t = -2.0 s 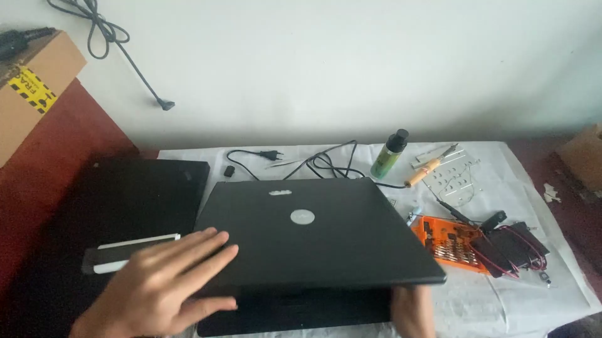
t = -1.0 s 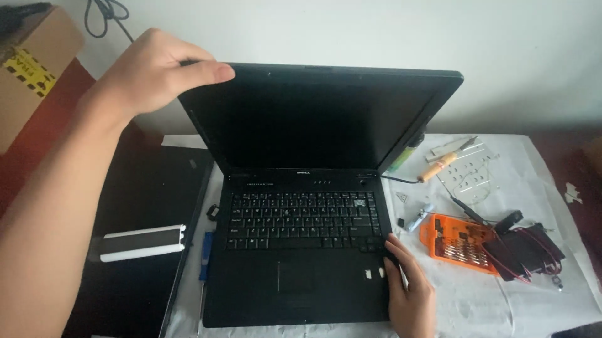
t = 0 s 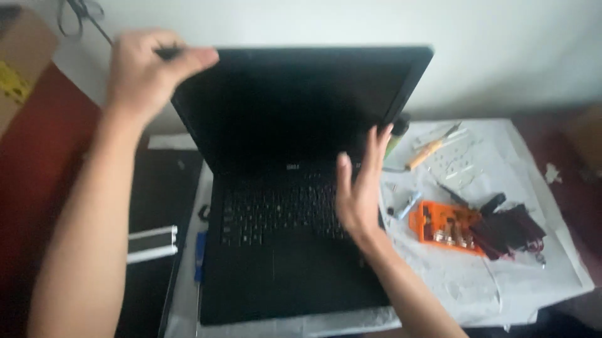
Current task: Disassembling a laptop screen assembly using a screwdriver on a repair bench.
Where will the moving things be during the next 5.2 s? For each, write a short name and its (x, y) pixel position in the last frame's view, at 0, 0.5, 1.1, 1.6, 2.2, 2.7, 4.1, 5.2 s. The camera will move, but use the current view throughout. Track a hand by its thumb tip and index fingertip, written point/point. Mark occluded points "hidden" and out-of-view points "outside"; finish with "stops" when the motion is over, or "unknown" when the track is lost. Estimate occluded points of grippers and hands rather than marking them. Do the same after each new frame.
black Dell laptop screen assembly: (296, 109) (291, 108) (288, 104) (301, 103) (292, 99) (288, 99) (287, 96) (280, 90)
blue-handled screwdriver: (199, 259) (199, 259) (199, 259) (199, 259) (199, 259) hidden (332, 177) (382, 214)
left hand: (211, 55)/(186, 76) (209, 29)/(191, 58) (197, 27)/(179, 64) (189, 136)/(146, 116) (204, 260)/(192, 241) (220, 246)/(204, 220) (345, 181)/(329, 166) (386, 233)/(398, 230)
right hand: (344, 159)/(375, 129) (335, 161)/(372, 128) (365, 155)/(379, 138) (373, 144)/(364, 149) (370, 145)/(362, 150) (374, 145)/(361, 148) (387, 143)/(376, 139) (386, 152)/(375, 149)

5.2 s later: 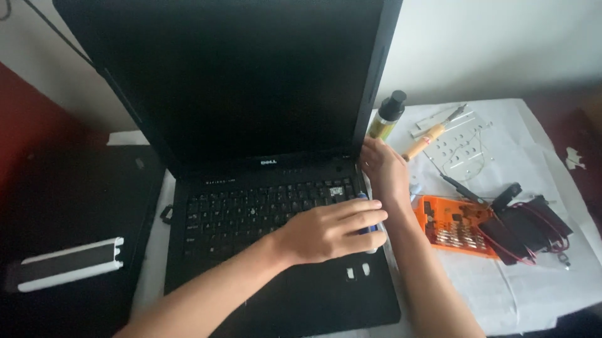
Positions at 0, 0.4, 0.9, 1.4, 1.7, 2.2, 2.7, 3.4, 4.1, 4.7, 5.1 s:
black Dell laptop screen assembly: (246, 73) (246, 82) (247, 82) (248, 83) (247, 80) (253, 85) (251, 83) (251, 85) (253, 89) (238, 150) (238, 150)
blue-handled screwdriver: (368, 218) (365, 220) (362, 219) (360, 226) (355, 219) (312, 173) (320, 172) (358, 228) (348, 231) (227, 298) (217, 302)
left hand: (374, 240)/(389, 236) (369, 232)/(378, 234) (370, 230)/(378, 236) (371, 226)/(377, 231) (369, 219)/(380, 224) (333, 170)/(322, 152) (339, 172)/(329, 154) (369, 219)/(373, 221) (354, 220)/(362, 230) (257, 334)/(246, 269) (251, 326)/(236, 264)
right hand: (375, 141)/(363, 139) (370, 142)/(362, 138) (369, 140)/(361, 136) (367, 142)/(360, 138) (365, 144)/(358, 137) (363, 149)/(358, 134) (368, 155)/(360, 134) (369, 154)/(360, 137) (364, 147)/(364, 130) outside/(311, 255) outside/(309, 265)

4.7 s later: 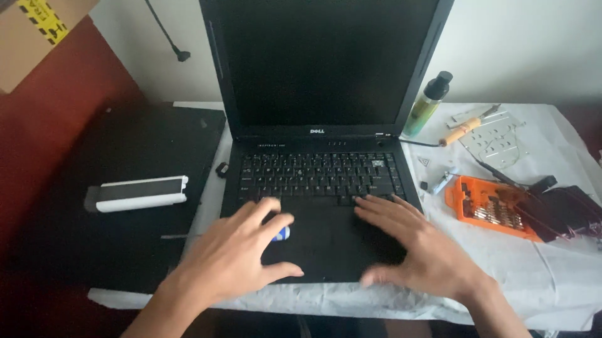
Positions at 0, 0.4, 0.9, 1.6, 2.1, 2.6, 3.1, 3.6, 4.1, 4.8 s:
blue-handled screwdriver: (277, 234) (268, 233) (266, 249) (266, 252) (303, 210) (297, 206) (291, 171) (288, 170) (211, 195) (197, 303)
left hand: (300, 272)/(290, 218) (295, 265)/(283, 212) (279, 294)/(287, 224) (291, 300)/(293, 212) (332, 218)/(297, 201) (326, 208)/(294, 201) (305, 202)/(300, 178) (306, 201)/(300, 176) (230, 191)/(222, 178) (225, 295)/(211, 258)
right hand: (362, 286)/(354, 208) (367, 297)/(353, 216) (366, 293)/(356, 225) (366, 221)/(358, 205) (368, 211)/(376, 207) (365, 192)/(377, 205) (327, 206)/(334, 212) (297, 191)/(316, 203) (269, 269)/(275, 239) (243, 296)/(230, 249)

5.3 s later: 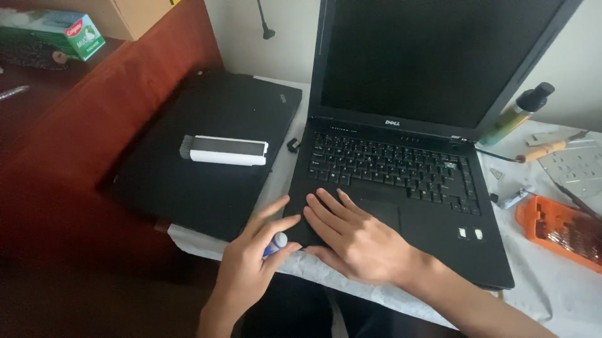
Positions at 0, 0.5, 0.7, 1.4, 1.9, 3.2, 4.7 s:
black Dell laptop screen assembly: (425, 58) (425, 58) (425, 58) (425, 58) (425, 58) (425, 58) (444, 27)
black laptop base with keyboard: (393, 195) (393, 195) (393, 195) (392, 193) (394, 195) (398, 192) (451, 141)
blue-handled screwdriver: (272, 246) (273, 249) (273, 248) (273, 249) (272, 247) (278, 244) (325, 77)
left hand: (296, 245)/(297, 217) (297, 250)/(296, 227) (296, 249)/(297, 225) (297, 252)/(295, 216) (298, 248)/(293, 213) (305, 246)/(300, 217) (357, 58)/(321, 55)
right hand: (309, 254)/(302, 213) (380, 207)/(377, 186) (389, 208)/(385, 186) (508, 247)/(492, 222) (563, 255)/(505, 226) (504, 252)/(498, 233) (499, 85)/(533, 87)

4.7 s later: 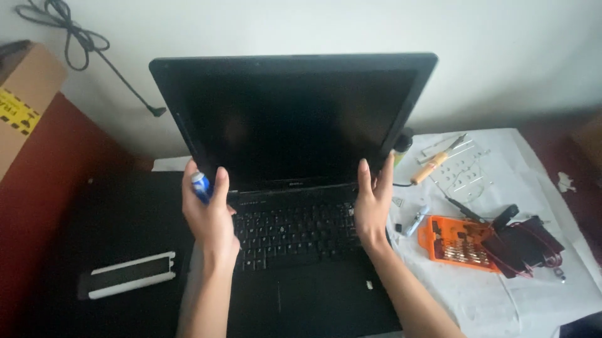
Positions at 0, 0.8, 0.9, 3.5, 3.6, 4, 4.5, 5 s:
black Dell laptop screen assembly: (294, 122) (295, 147) (293, 139) (284, 216) stops
blue-handled screwdriver: (201, 189) (170, 221) (172, 225) (364, 239) (366, 239) (371, 252) (385, 248) (385, 248)
left hand: (224, 168)/(195, 162) (193, 200)/(186, 208) (195, 206)/(182, 204) (392, 240)/(374, 250) (395, 243)/(378, 250) (407, 263)/(384, 259) (411, 269)/(395, 248) (402, 269)/(397, 248)
right hand: (359, 156)/(391, 143) (414, 182)/(399, 180) (416, 184)/(401, 178) unknown

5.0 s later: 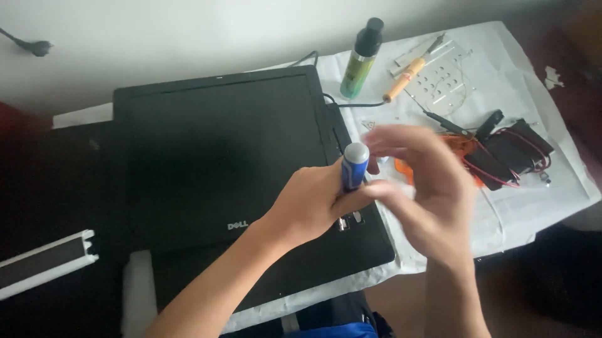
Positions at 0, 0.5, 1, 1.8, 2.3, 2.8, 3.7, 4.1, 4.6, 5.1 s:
blue-handled screwdriver: (353, 173) (340, 152) (378, 173) (384, 217) (382, 190) (372, 180) (383, 178) (381, 181) (377, 183) (372, 190)
left hand: (375, 194)/(368, 171) (360, 179)/(352, 186) (363, 212)/(366, 208) (357, 230)/(364, 226) (362, 212)/(356, 213) (363, 211)/(357, 204) (359, 210)/(362, 204) (364, 217)/(357, 206) (366, 208)/(360, 203) (363, 216)/(353, 204)
right hand: (366, 189)/(373, 137) (333, 165)/(345, 129) (394, 174)/(376, 138) (386, 241)/(366, 210) (368, 218)/(368, 187) (355, 212)/(357, 183) (362, 204)/(355, 176) (361, 207)/(351, 178) (362, 210)/(349, 183) (362, 212)/(347, 188)

